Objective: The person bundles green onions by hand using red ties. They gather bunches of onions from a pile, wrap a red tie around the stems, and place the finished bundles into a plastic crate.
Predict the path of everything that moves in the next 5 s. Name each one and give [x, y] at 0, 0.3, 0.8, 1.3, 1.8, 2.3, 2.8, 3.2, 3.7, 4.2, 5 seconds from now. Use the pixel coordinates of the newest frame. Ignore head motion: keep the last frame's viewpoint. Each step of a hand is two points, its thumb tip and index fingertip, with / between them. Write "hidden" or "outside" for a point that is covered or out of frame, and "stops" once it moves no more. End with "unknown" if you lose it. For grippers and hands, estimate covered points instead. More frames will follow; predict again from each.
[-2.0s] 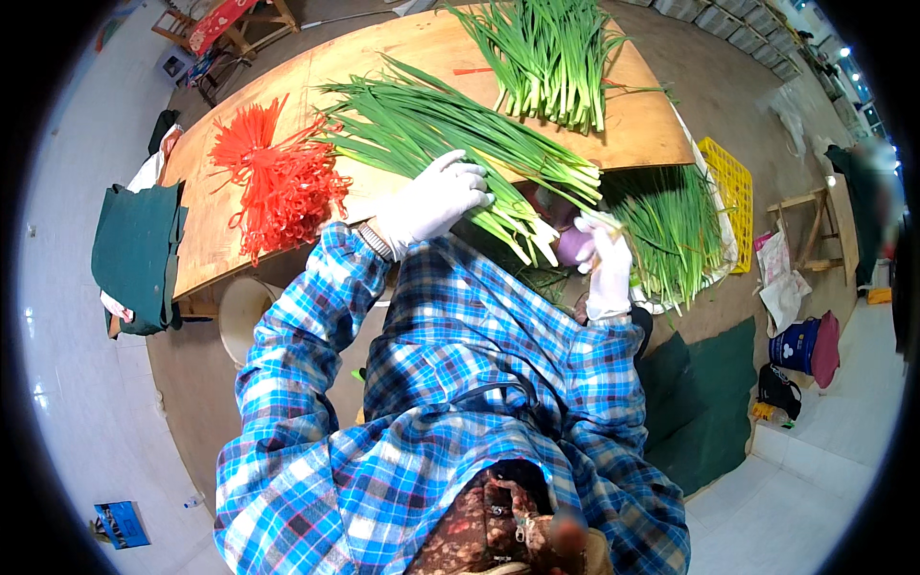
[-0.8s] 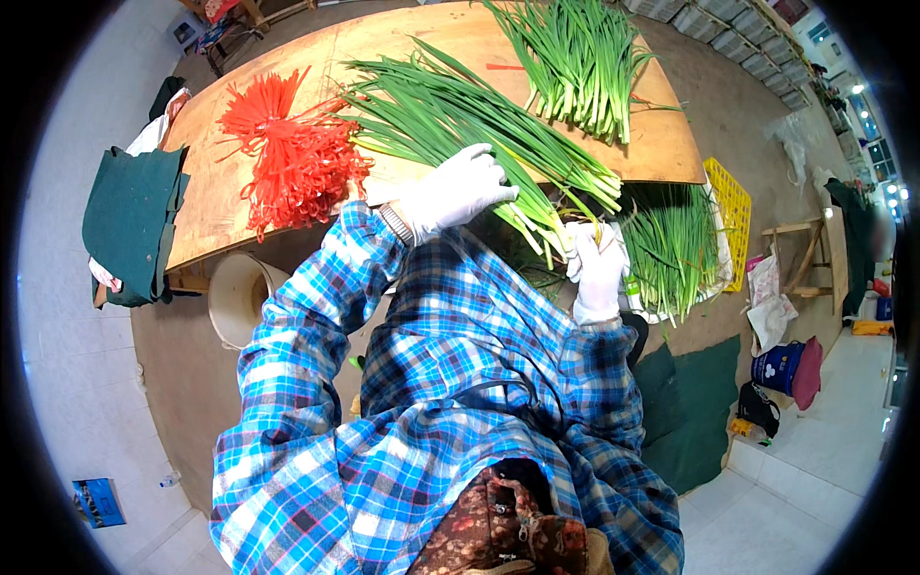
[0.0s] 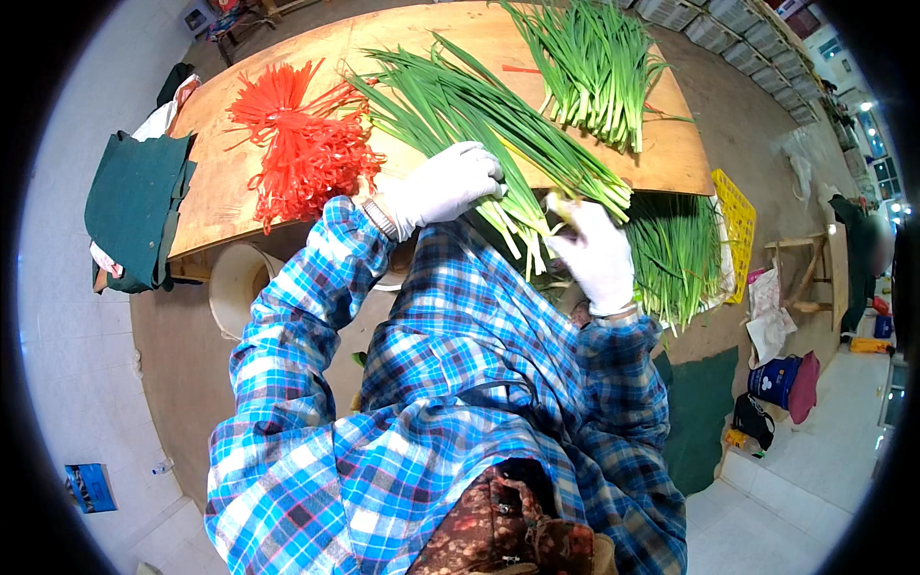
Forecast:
left hand: [477, 198]/[500, 194] [474, 203]/[503, 194] [478, 188]/[530, 164] [475, 191]/[526, 166] [469, 197]/[511, 180] [475, 194]/[504, 183] [472, 197]/[500, 190] [469, 200]/[492, 194] [468, 198]/[488, 194] [467, 201]/[484, 198] [454, 202]/[489, 180]
right hand: [553, 240]/[562, 203] [546, 223]/[541, 212] [543, 224]/[539, 210] [602, 268]/[605, 259] [556, 247]/[557, 220] [536, 208]/[540, 189] [588, 184]/[584, 183] [565, 235]/[576, 183] [528, 183]/[529, 178] [538, 182]/[533, 182] [590, 282]/[588, 272]

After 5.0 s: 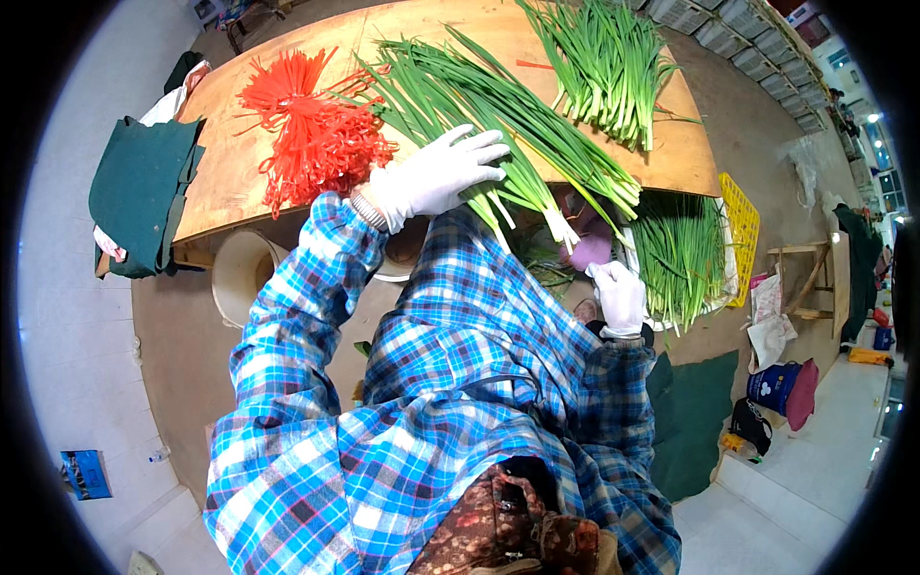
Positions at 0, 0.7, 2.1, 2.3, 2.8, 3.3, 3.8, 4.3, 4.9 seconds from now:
single green onion leaf: hidden hidden hidden hidden [541, 146] [740, 206] hidden hidden hidden
left hand: [465, 195]/[501, 175] [456, 186]/[474, 155] [494, 183]/[525, 188] [497, 184]/[526, 190] [506, 180]/[527, 191] [499, 172]/[529, 186] [467, 173]/[509, 185] [507, 200]/[515, 205] [517, 208]/[531, 217]
right hand: [596, 280]/[594, 270] [508, 224]/[514, 185] [529, 206]/[515, 229] [525, 212]/[513, 232] [533, 218]/[539, 222] [599, 249]/[595, 257] [591, 296]/[595, 301] [563, 239]/[557, 237] [563, 227]/[557, 235]

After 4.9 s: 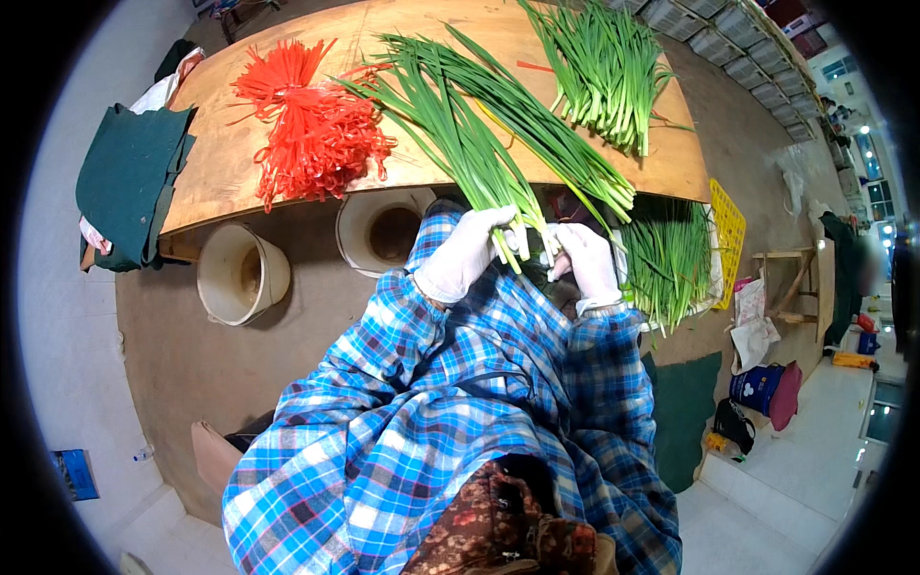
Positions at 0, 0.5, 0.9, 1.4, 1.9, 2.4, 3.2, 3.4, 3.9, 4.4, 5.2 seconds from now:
bunch of green onions: [464, 154] [459, 152] [455, 149] [446, 143] [444, 145] [439, 143] [435, 143] [437, 143] [437, 148] [459, 145] [461, 145]
left hand: [511, 208]/[523, 217] [504, 212]/[518, 222] [510, 196]/[525, 212] [493, 196]/[518, 198] [496, 202]/[518, 194] [490, 204]/[512, 197] [486, 207]/[508, 201] [482, 206]/[505, 199] [480, 206]/[506, 196] [515, 224]/[526, 213] [509, 205]/[534, 203]
right hand: [555, 228]/[548, 236] [549, 226]/[546, 224] [548, 234]/[541, 211] [552, 262]/[551, 260] [546, 206]/[543, 196] [528, 206]/[528, 201] [512, 204]/[514, 204] [515, 198]/[516, 200] [575, 213]/[570, 210] [546, 196]/[544, 193] [598, 267]/[612, 253]

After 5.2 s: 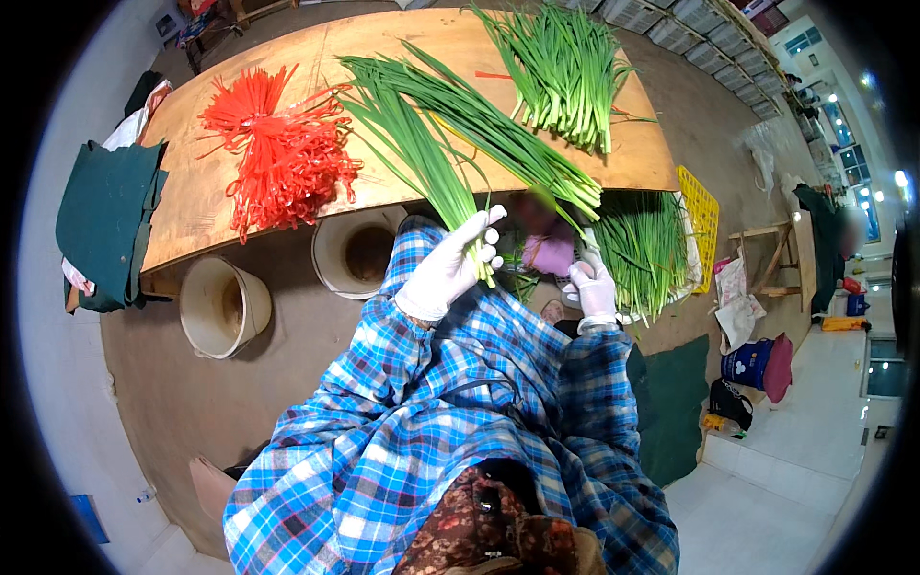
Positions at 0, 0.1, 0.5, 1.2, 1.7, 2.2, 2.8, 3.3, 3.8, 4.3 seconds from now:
bunch of green onions: [424, 161] [428, 159] [435, 159] [441, 150] [468, 147] [440, 144] [429, 147] [436, 151] [426, 151] [427, 155]
yellowish green onion stalk: [546, 197] [555, 202] [535, 276] hidden hidden hidden hidden hidden hidden hidden
left hand: [476, 216]/[500, 212] [494, 219]/[510, 212] [491, 217]/[508, 209] [515, 203]/[526, 195] [547, 207]/[550, 208] [516, 220]/[518, 212] [505, 213]/[512, 211] [523, 209]/[526, 214] [475, 212]/[493, 210] [459, 211]/[477, 211]
right hand: [571, 267]/[584, 252] [580, 254]/[592, 238] [540, 306]/[541, 298] [550, 293]/[553, 282] [581, 214]/[583, 213] [571, 173]/[570, 168] [715, 170]/[709, 149] [546, 196]/[550, 191] [527, 194]/[534, 199] [515, 206]/[532, 207]

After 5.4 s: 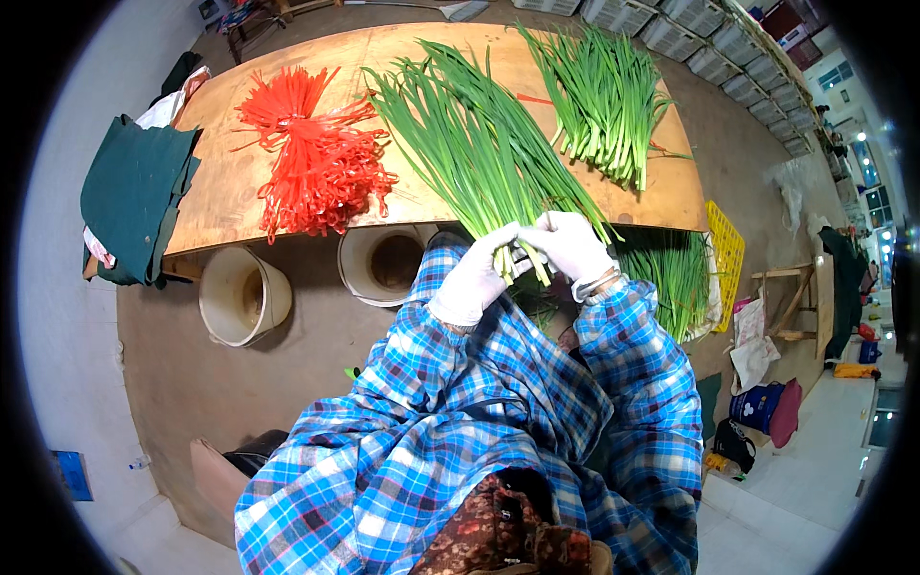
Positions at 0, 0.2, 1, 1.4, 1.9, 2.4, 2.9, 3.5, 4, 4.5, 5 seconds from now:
bunch of green onions: [463, 167] [456, 164] [447, 166] [442, 161] [462, 165] [460, 165] [468, 162] [444, 163] [449, 163] [451, 160] [460, 163]
left hand: [510, 228]/[522, 227] [510, 225]/[522, 223] [498, 218]/[513, 216] [491, 219]/[509, 213] [524, 219]/[537, 224] [518, 218]/[529, 219] [519, 227]/[533, 226] [488, 229]/[506, 219] [493, 230]/[508, 217] [480, 215]/[510, 216] [507, 220]/[531, 225]
right hand: [525, 231]/[538, 241] [535, 225]/[541, 240] [539, 226]/[541, 240] [552, 225]/[555, 238] [556, 223]/[552, 233] [576, 227]/[583, 242] [536, 235]/[544, 238] [574, 233]/[575, 243] [543, 238]/[544, 250] [553, 240]/[565, 240] [580, 237]/[577, 240]

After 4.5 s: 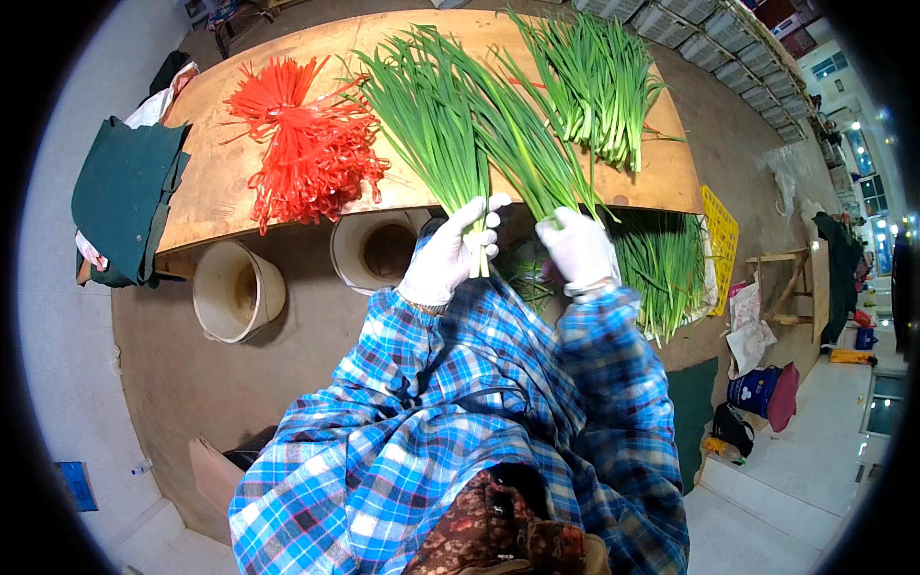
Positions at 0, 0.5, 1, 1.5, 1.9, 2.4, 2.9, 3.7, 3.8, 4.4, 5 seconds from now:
bunch of green onions: [441, 145] [450, 148] [450, 148] [447, 145] [455, 144] [444, 145] [448, 135] [452, 116] [438, 113] [444, 128] [457, 135]
small bunch of thin green onions: hidden hidden hidden hidden hidden [517, 183] [515, 173] outside outside [325, 64] [325, 64]
single green onion stalk: hidden hidden [592, 174] [686, 245] [547, 286] hidden hidden hidden hidden hidden hidden
left hand: [472, 200]/[502, 201] [500, 204]/[524, 209] [515, 213]/[529, 210] [501, 202]/[519, 204] [499, 201]/[518, 203] [501, 203]/[515, 208] [497, 203]/[514, 204] [529, 196]/[541, 200] [530, 200]/[541, 204] [524, 207]/[541, 204] [520, 204]/[534, 207]
right hand: [547, 224]/[559, 224] [574, 220]/[571, 223] [596, 217]/[595, 222] [626, 284]/[620, 287] [547, 302]/[552, 294] [547, 259]/[539, 254] [550, 264]/[545, 263] outside outside [378, 45]/[391, 34] [581, 234]/[594, 231]

